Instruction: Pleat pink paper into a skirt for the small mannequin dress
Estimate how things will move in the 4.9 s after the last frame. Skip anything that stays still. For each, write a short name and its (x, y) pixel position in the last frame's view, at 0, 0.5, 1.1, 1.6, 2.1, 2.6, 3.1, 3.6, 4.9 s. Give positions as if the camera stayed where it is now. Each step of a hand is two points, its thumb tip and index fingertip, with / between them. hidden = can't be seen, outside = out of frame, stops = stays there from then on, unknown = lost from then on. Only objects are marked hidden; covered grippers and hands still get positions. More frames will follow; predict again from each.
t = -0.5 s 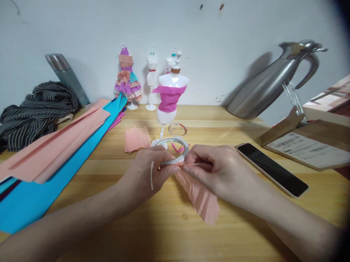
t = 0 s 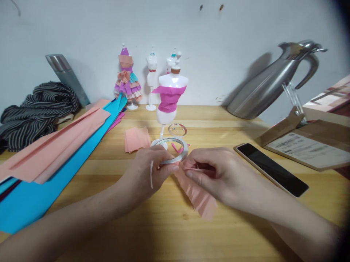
left hand: (178, 164)/(173, 173) (178, 164)/(170, 175) (176, 160)/(168, 172) (175, 162)/(169, 172) (176, 166)/(169, 177) (180, 165)/(171, 176) (182, 166)/(172, 178) (179, 168)/(171, 179) (173, 162)/(166, 174)
right hand: (187, 170)/(189, 178) (186, 168)/(200, 180) (190, 171)/(195, 177) (185, 173)/(194, 185) (185, 171)/(187, 180) (186, 167)/(194, 175) (187, 166)/(195, 174) (183, 165)/(195, 169) (189, 164)/(198, 170)

